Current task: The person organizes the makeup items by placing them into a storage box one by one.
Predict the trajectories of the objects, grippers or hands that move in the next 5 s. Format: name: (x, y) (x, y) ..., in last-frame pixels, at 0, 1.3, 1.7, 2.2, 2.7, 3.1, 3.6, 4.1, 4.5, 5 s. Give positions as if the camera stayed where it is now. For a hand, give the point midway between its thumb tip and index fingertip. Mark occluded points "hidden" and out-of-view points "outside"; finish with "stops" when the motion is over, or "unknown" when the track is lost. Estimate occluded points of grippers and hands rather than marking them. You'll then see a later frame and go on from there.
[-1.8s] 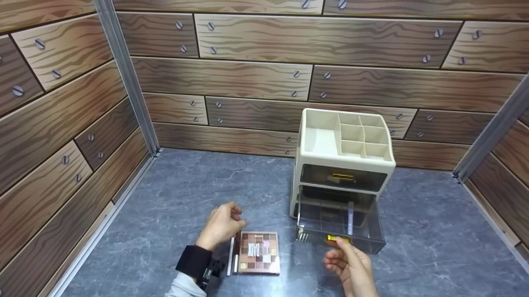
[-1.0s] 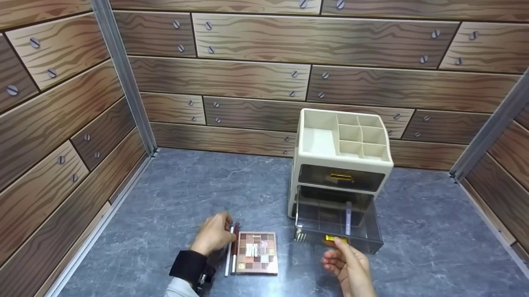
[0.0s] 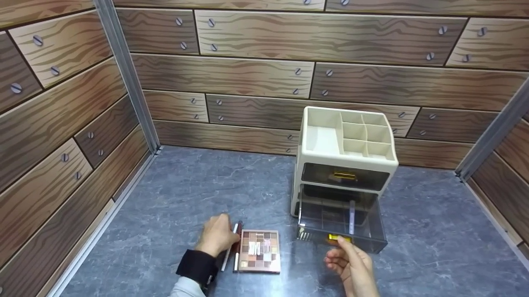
white makeup pencil: (229, 247) (234, 231) (235, 226) (248, 221) (264, 217) (280, 211) (298, 208) (312, 209) (324, 211) (330, 209)
left hand: (242, 237) (244, 221) (247, 216) (260, 213) (276, 211) (291, 206) (310, 201) (325, 204) (336, 207) (339, 206)

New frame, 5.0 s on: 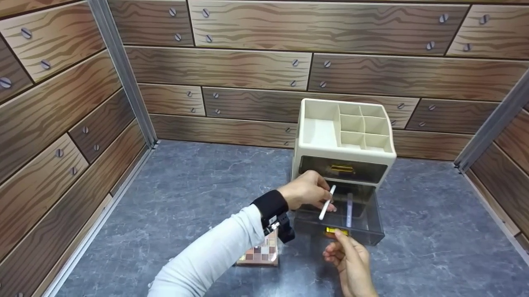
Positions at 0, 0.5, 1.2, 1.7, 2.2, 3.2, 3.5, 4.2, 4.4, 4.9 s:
white makeup pencil: (327, 202) (333, 205) (346, 209) stops
left hand: (337, 199) (341, 203) (343, 208) (341, 197) (314, 187) (261, 209) (249, 219) (244, 232) (245, 234) (241, 233)

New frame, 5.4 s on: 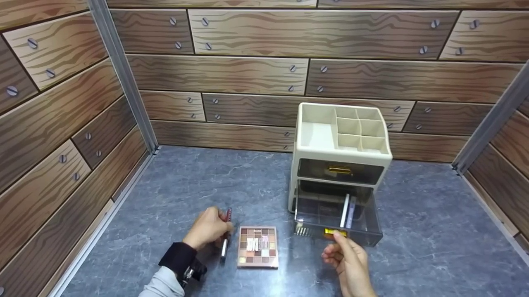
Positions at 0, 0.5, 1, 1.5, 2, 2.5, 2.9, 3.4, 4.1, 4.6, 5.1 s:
red makeup pencil with silver cap: (226, 235) (239, 223) (258, 209) (274, 203) (293, 197) (310, 196) (316, 200) (324, 203) (334, 206) stops
left hand: (238, 228) (251, 216) (269, 204) (285, 199) (305, 196) (319, 197) (325, 201) (331, 204) (334, 203) (338, 194) (326, 151)

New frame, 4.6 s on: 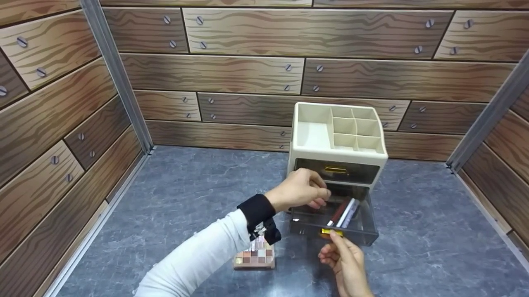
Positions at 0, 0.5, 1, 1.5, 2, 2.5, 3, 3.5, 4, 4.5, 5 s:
smoky plastic drawer with gold handle: (334, 217) (334, 217) (334, 217) (333, 216) (334, 213) (333, 209) (332, 203) (330, 197) (330, 192) stops
left hand: (334, 194) (322, 151) (307, 126) stops
right hand: (334, 235) (335, 234) (334, 234) (334, 234) (334, 229) (334, 220) (332, 210) (331, 199) (330, 193) (330, 198) (327, 212)

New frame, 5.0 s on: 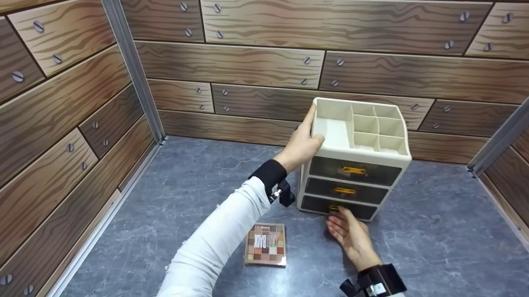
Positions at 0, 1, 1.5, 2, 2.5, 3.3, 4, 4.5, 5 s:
smoky plastic drawer with gold handle: (338, 208) (339, 210) (339, 218) (338, 225) (339, 233) stops
left hand: (323, 126) (323, 125) (323, 125) (323, 125) (322, 124) (322, 124) (322, 125) (315, 135) (298, 183)
right hand: (341, 212) (342, 214) (341, 225) (341, 235) (341, 246) (343, 250) stops

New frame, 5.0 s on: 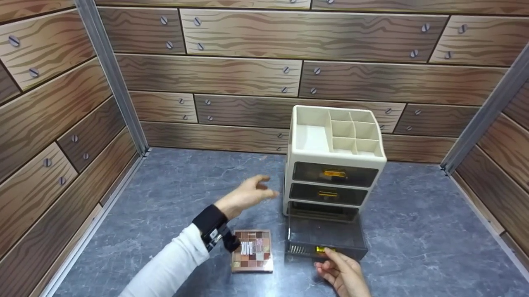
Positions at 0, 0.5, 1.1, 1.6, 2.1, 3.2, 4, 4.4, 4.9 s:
eyeshadow palette: (252, 251) (252, 251) (256, 250) (256, 252) (256, 253) (263, 232) (285, 226) (295, 224) (302, 221)
left hand: (282, 188) (275, 222) (267, 250) (264, 253) (263, 255) (270, 234) (290, 229) (300, 227) (308, 224)

